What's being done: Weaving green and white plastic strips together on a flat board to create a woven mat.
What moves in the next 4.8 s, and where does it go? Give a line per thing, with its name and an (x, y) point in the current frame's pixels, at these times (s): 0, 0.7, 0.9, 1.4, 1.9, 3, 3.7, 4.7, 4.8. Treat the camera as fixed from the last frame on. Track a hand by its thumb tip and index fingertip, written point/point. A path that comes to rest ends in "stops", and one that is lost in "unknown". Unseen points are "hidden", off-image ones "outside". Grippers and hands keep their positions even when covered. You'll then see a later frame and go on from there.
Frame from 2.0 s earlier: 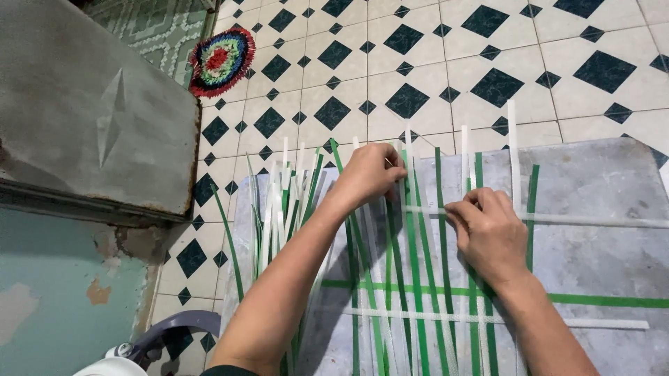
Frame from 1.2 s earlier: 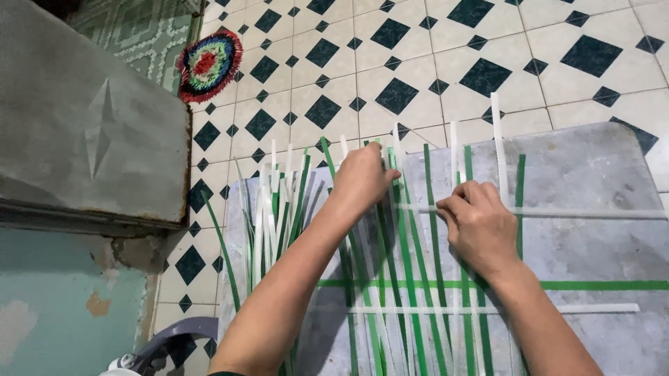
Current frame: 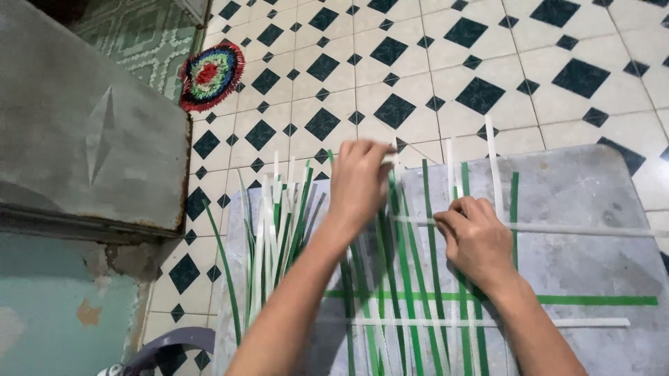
long white plastic weaving strip: (533, 228) (550, 225) (553, 228) (563, 233) (579, 244) (563, 253) (562, 246) (557, 238) (556, 239)
left hand: (391, 169)/(395, 155) outside/(449, 297) outside/(451, 301) outside/(446, 299) (390, 150)/(384, 148) (389, 172)/(380, 166) (385, 190)/(385, 181) (383, 196)/(381, 186) (384, 195)/(384, 187)
right hand: (440, 222)/(439, 221) (578, 233)/(591, 220) (573, 232)/(580, 223) (582, 238)/(585, 231) (572, 245)/(576, 236) (567, 257)/(575, 250) (566, 252)/(573, 245) (566, 244)/(571, 237) (563, 243)/(570, 235)

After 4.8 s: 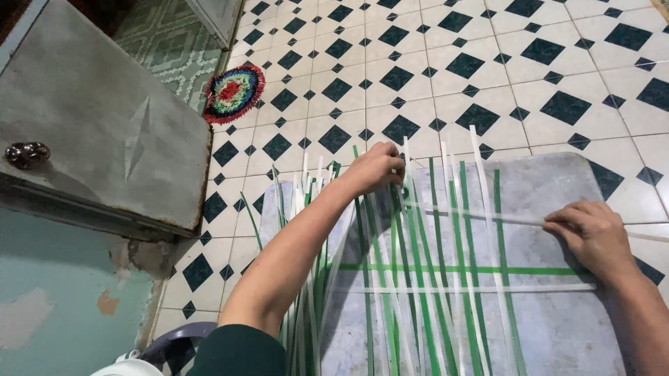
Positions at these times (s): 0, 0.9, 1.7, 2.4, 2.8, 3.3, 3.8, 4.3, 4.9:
long white plastic weaving strip: (538, 222) (551, 224) (517, 222) (508, 215) stops
long green plastic strip: (377, 261) (377, 261) (377, 261) (377, 261) (378, 252) (379, 247) stops
left hand: (400, 185)/(400, 179) (452, 253)/(447, 229) (456, 285)/(449, 245) (392, 200)/(389, 204) (385, 167)/(368, 159) (396, 165)/(377, 160) (378, 159)/(390, 172) (360, 165)/(359, 173) (353, 165)/(354, 174)
right hand: (545, 228)/(550, 221) (540, 228)/(543, 220) (513, 229)/(508, 207) (401, 259)/(399, 232) (402, 258)/(398, 232) (403, 258)/(399, 229) stops

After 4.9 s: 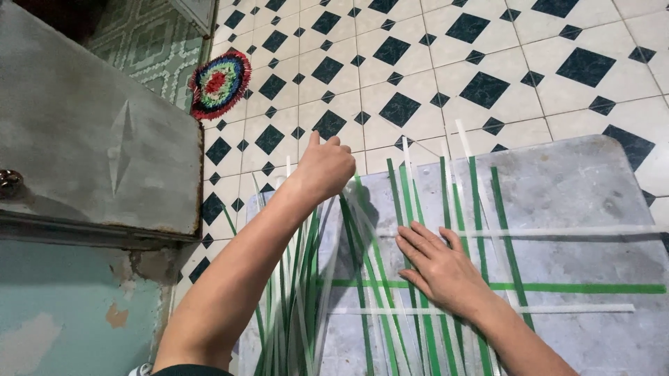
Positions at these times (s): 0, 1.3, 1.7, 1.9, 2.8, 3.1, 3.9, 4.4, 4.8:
long green plastic strip: (369, 261) (371, 275) (367, 268) (368, 267) (369, 268) (369, 267) (377, 267) (379, 268) (383, 267)
left hand: (335, 168)/(338, 178) (371, 233)/(374, 230) (344, 165)/(344, 147) (335, 165)/(342, 163) (327, 157)/(331, 154) (324, 158)/(329, 155) (387, 288)/(371, 222) (395, 304)/(382, 221) (395, 302)/(390, 207)
right hand: (402, 274)/(396, 238) (398, 269)/(388, 248) (400, 272)/(389, 249) (401, 274)/(387, 245) (401, 272)/(388, 247) (401, 272)/(388, 247) (400, 273)/(392, 252) (397, 277)/(387, 254) (392, 292)/(389, 263)

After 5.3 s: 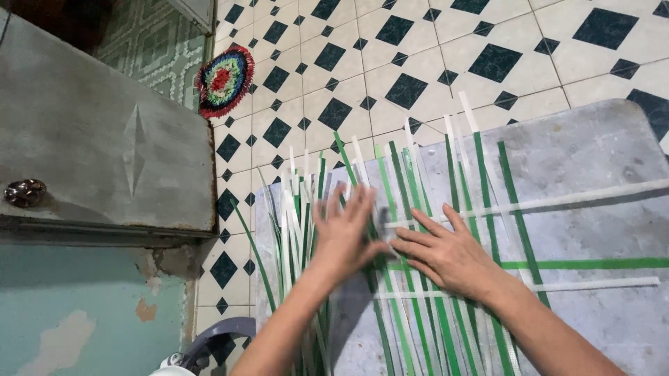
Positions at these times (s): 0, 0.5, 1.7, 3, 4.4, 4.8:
long green plastic strip: (383, 256) (380, 251) (383, 254) (393, 253) (390, 253) (397, 251)
left hand: (387, 256)/(374, 193) (361, 211)/(363, 207) (403, 285)/(390, 195) (401, 283)/(382, 197) (395, 285)/(379, 200) (403, 284)/(387, 194)

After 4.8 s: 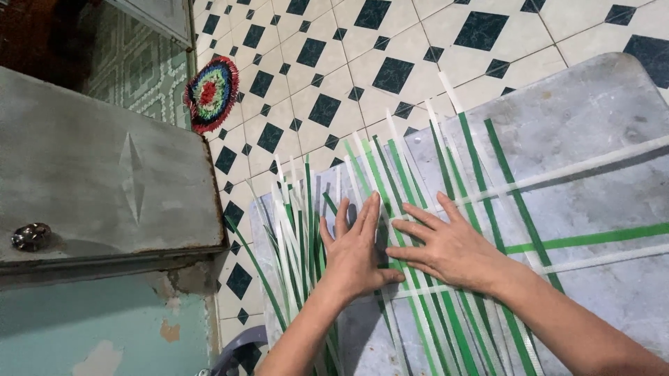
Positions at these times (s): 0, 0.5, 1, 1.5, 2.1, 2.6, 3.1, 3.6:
left hand: (404, 284)/(376, 193) (376, 252)/(360, 251) (368, 250)/(364, 252) (373, 250)/(367, 248) (369, 267)/(369, 243) (379, 263)/(373, 240) (371, 267)/(365, 245) (344, 307)/(332, 281)

